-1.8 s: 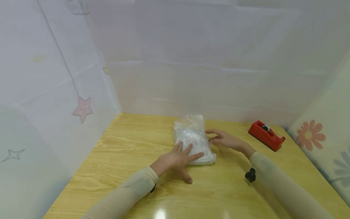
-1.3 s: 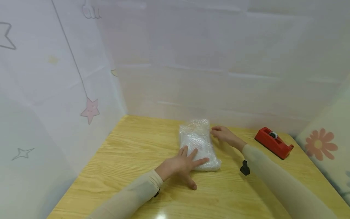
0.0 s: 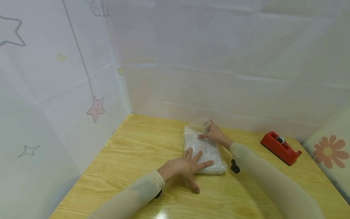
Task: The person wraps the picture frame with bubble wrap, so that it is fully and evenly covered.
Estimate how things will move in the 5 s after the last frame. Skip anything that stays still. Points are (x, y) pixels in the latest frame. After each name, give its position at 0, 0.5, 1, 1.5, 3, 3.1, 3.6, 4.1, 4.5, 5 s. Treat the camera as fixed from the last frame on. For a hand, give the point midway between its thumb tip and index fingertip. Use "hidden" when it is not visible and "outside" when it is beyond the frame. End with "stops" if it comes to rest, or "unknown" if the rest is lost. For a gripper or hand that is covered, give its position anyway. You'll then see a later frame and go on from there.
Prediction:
right hand: (197, 130) (198, 130) (197, 134) (196, 143) (197, 149) (197, 148) (201, 151) (204, 154) (205, 155) (228, 147)

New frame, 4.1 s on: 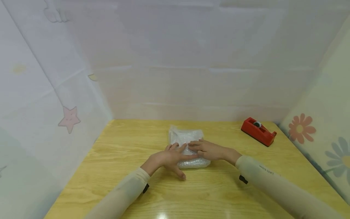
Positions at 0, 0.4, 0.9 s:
right hand: (187, 149) (188, 150) (209, 139)

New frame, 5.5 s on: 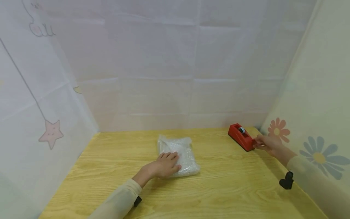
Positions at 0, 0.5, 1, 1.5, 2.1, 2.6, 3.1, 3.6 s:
strip of clear tape: (256, 143) (257, 143) (255, 143) (255, 142) (256, 142) (256, 142) (258, 140) (261, 137)
right hand: (251, 139) (253, 140) (249, 142) (250, 147) stops

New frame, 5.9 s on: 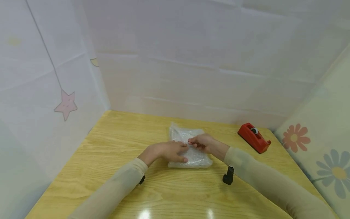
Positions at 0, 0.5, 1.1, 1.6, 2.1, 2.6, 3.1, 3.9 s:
right hand: (184, 141) (183, 141) (182, 142) (182, 143) (183, 144) (183, 145) (186, 149) (189, 148)

